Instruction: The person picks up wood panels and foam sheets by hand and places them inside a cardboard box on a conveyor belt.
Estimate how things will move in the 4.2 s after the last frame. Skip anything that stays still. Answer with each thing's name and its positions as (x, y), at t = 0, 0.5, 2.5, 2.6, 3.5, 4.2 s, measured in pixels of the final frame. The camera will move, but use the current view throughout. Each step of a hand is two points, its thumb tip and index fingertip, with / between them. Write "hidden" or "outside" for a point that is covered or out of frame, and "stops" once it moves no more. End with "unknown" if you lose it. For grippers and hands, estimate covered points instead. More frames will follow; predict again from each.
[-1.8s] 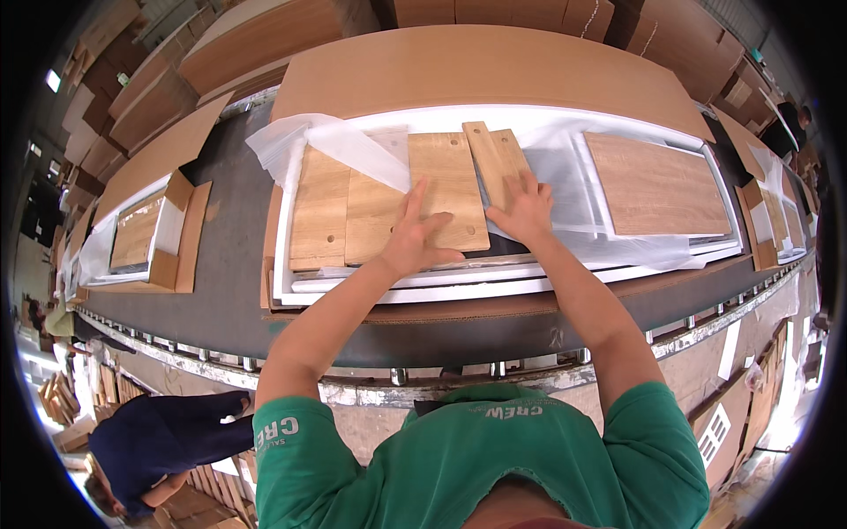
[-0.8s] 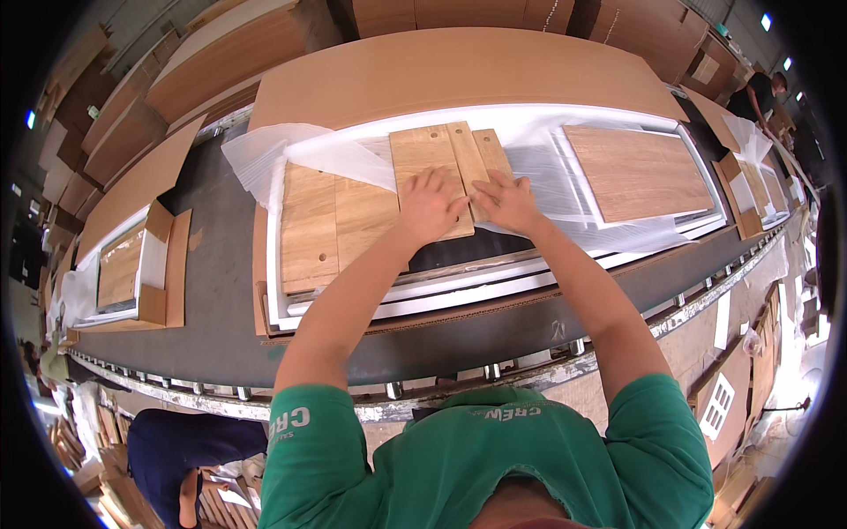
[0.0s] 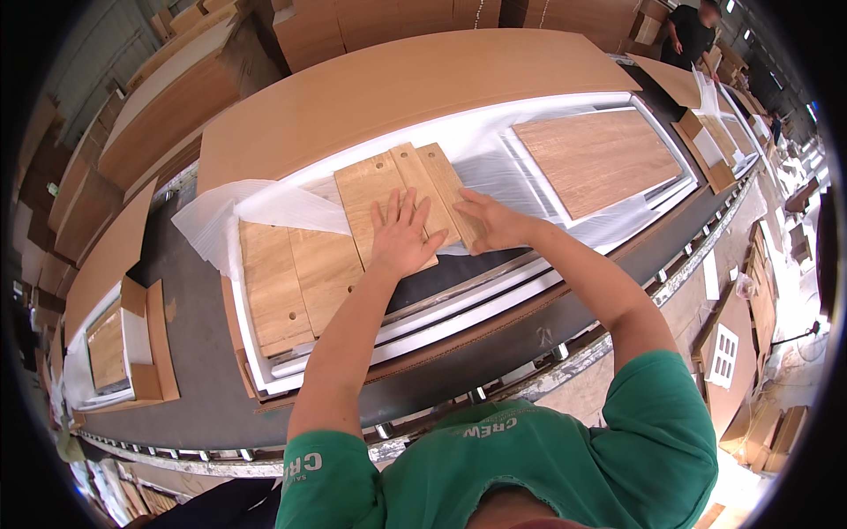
left hand: (444, 232)/(426, 198) (438, 231)/(425, 196) (739, 299)/(737, 297) (737, 286)/(734, 283) (745, 220)/(742, 219) (707, 204)/(705, 199)
right hand: (473, 251)/(458, 206) (437, 217)/(431, 194) (704, 389)/(701, 393) (709, 372)/(705, 376) (737, 326)/(735, 330) (749, 273)/(747, 276)

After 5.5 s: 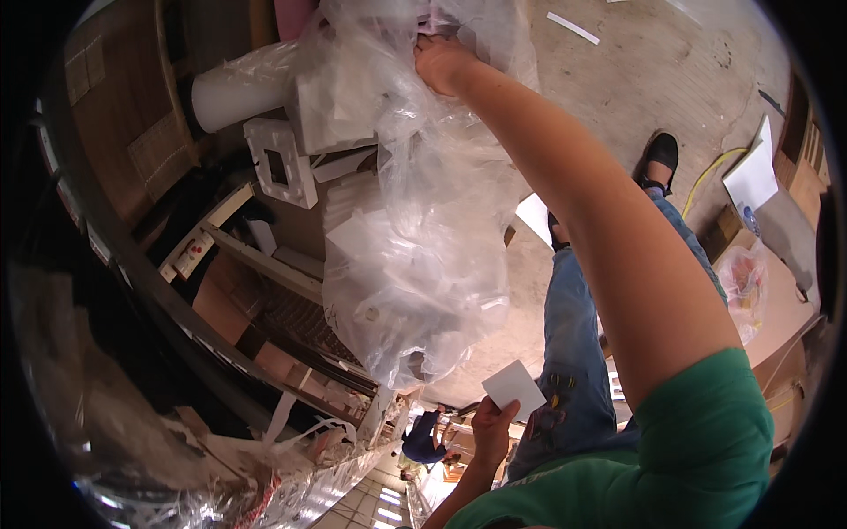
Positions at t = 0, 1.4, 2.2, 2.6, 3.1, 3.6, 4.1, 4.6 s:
small square foam piece: (513, 391) (529, 50) hidden hidden hidden hidden hidden hidden
left hand: (513, 403)/(508, 391) (515, 49)/(526, 19) unknown
right hand: (433, 75)/(416, 59) (524, 18)/(534, 11) unknown

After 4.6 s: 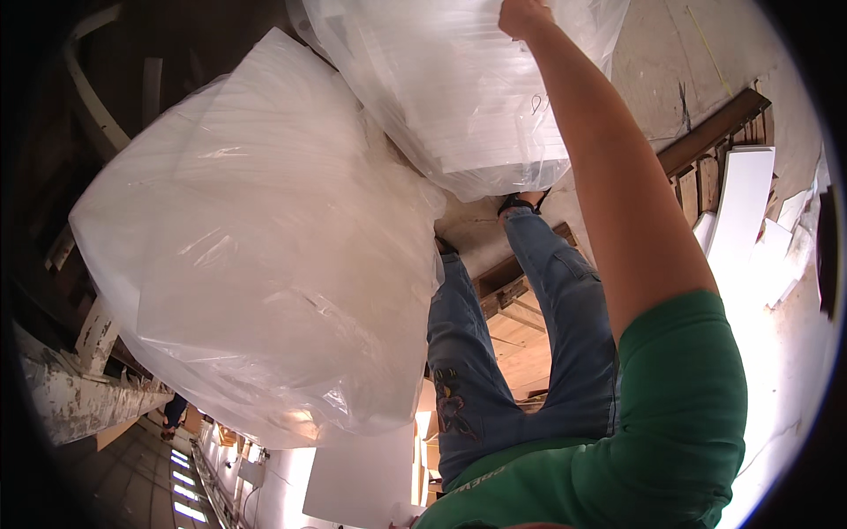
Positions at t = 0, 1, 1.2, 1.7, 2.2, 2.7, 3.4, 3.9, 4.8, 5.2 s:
small square foam piece: hidden hidden hidden (354, 478) (359, 483) (336, 482) (242, 454) (232, 449) (214, 443) (201, 436)
small rectangular foam piece: hidden hidden hidden hidden (369, 474) (339, 475) (243, 445) (232, 442) (214, 439) (202, 431)
large white foam sheet: (360, 473) (369, 451) (388, 443) (315, 454) (320, 466) (320, 476) (221, 441) (229, 445) (205, 448) (191, 437)
medium rectangular foam slab: hidden outside (514, 18) (670, 204) (238, 438) (215, 421) (213, 456) (212, 444) (132, 403) (129, 388)
left hand: (424, 473)/(403, 463) (431, 475)/(411, 464) (437, 486)/(418, 475) (365, 466)/(344, 471) (362, 480)/(364, 474) (339, 483)/(340, 476) (245, 450)/(243, 443) (234, 447)/(234, 442) (215, 443)/(214, 441) (201, 436)/(201, 432)
right hand: (509, 12)/(519, 1) outside/(520, 4) (569, 79)/(570, 87) (668, 270)/(662, 281) (228, 430)/(241, 427) (189, 392)/(193, 385) (198, 434)/(198, 427) (212, 433)/(213, 429) (125, 393)/(122, 389) (123, 379)/(120, 376)

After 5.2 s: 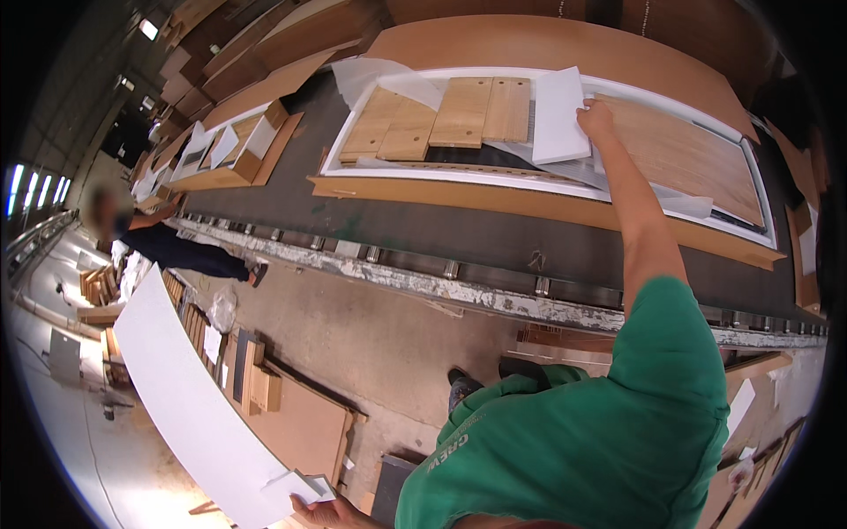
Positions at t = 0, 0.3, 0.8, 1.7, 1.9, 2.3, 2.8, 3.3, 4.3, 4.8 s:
small square foam piece: (287, 492) (240, 365) (234, 227) (319, 173) (323, 159) (501, 138) (520, 151) (529, 147) stops
small rectangular foam piece: (316, 491) (264, 376) (251, 245) (335, 195) (337, 194) (333, 190) (332, 194) (357, 178) (476, 147) (475, 148)
large white foam sheet: (192, 410) (200, 271) (232, 134) (308, 131) (315, 123) (344, 121) (341, 135) (348, 124) (296, 143) (315, 143)
medium rectangular foam slab: (560, 116) (559, 126) (565, 130) (502, 95) stops
left hand: (290, 494)/(289, 475) (242, 368)/(246, 356) (232, 232)/(241, 224) (325, 178)/(319, 178) (322, 174)/(322, 173) (316, 184)/(329, 181) (312, 190)/(332, 187) (344, 181)/(352, 173) (281, 215)/(293, 210) (288, 221)/(302, 212)
right hand: (577, 110)/(584, 104) (578, 128)/(583, 125) (578, 140)/(581, 137) (372, 164)/(361, 131) (345, 187)/(336, 152) (520, 158)/(515, 133) (543, 170)/(529, 145) (373, 202)/(376, 170) (510, 170)/(502, 155) (507, 166)/(503, 148)

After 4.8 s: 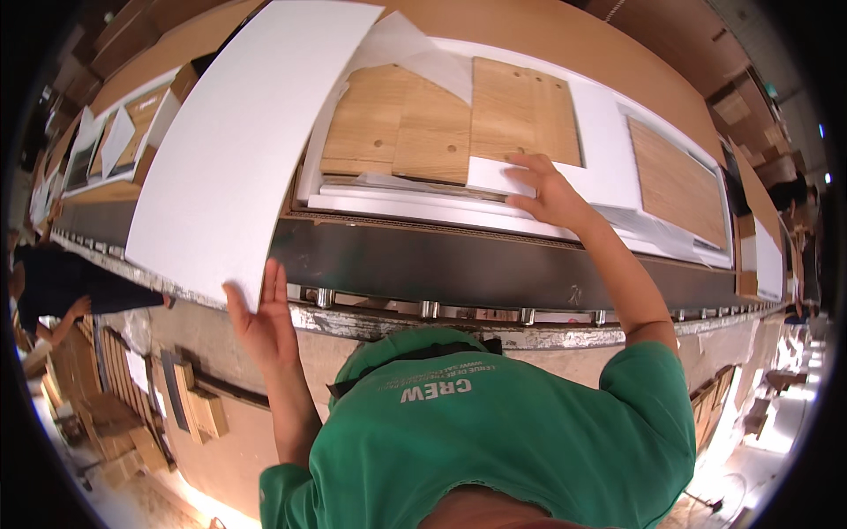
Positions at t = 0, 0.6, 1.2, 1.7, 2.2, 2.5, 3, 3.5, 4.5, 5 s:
small rectangular foam piece: (502, 177) (535, 172) stops
large white foam sheet: (245, 148) (200, 269) (175, 338) (193, 283) (188, 267) (177, 153) (135, 129) (135, 135) (128, 138) (128, 138)
medium rectangular foam slab: (605, 145) (607, 148) (604, 155) (546, 156) stops
left hand: (224, 289)/(237, 265) (241, 400)/(242, 376) (237, 442)/(234, 422) (177, 425)/(182, 414) (142, 373)/(142, 358) (98, 326)/(100, 311) (92, 216)/(93, 213) (121, 168)/(118, 146) (104, 172)/(101, 168) (195, 291)/(197, 283)
right hand: (521, 193)/(518, 169) (575, 164)/(595, 147) (588, 117)/(595, 107) (284, 111)/(320, 101) (267, 232)/(276, 215) (275, 157)/(280, 153) (169, 113)/(179, 108) (173, 119)/(192, 104) (147, 181)/(147, 166) (315, 397)/(325, 392)

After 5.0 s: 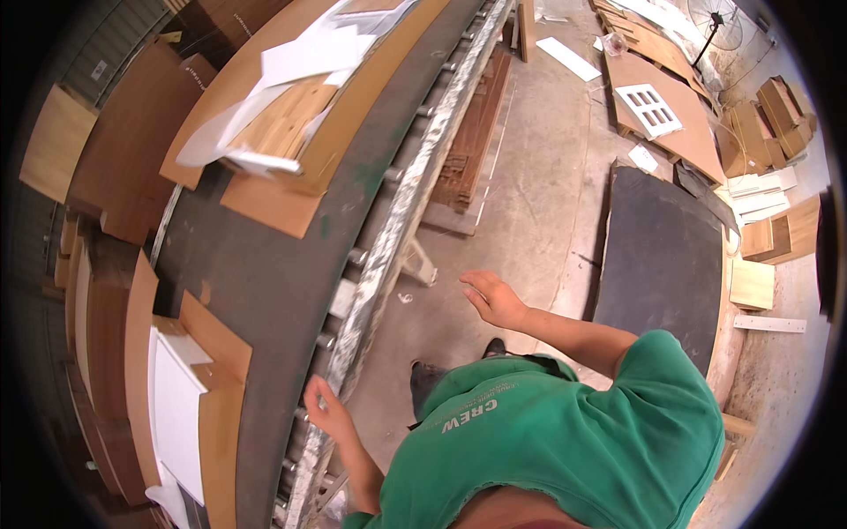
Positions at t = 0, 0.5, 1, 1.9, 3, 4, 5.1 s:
medium rectangular foam slab: (314, 57) (314, 57) (252, 188) (259, 272) (351, 22) hidden (356, 18)
left hand: (321, 383)/(316, 379) (412, 135)/(409, 134) (257, 165)/(225, 184) (294, 291)/(258, 322) (377, 23)/(343, 38) (361, 41)/(341, 44) (377, 25)/(358, 27)
right hand: (468, 293)/(464, 279) (562, 224)/(563, 221) (618, 162)/(617, 165) outside (414, 8)/(394, 2) unknown

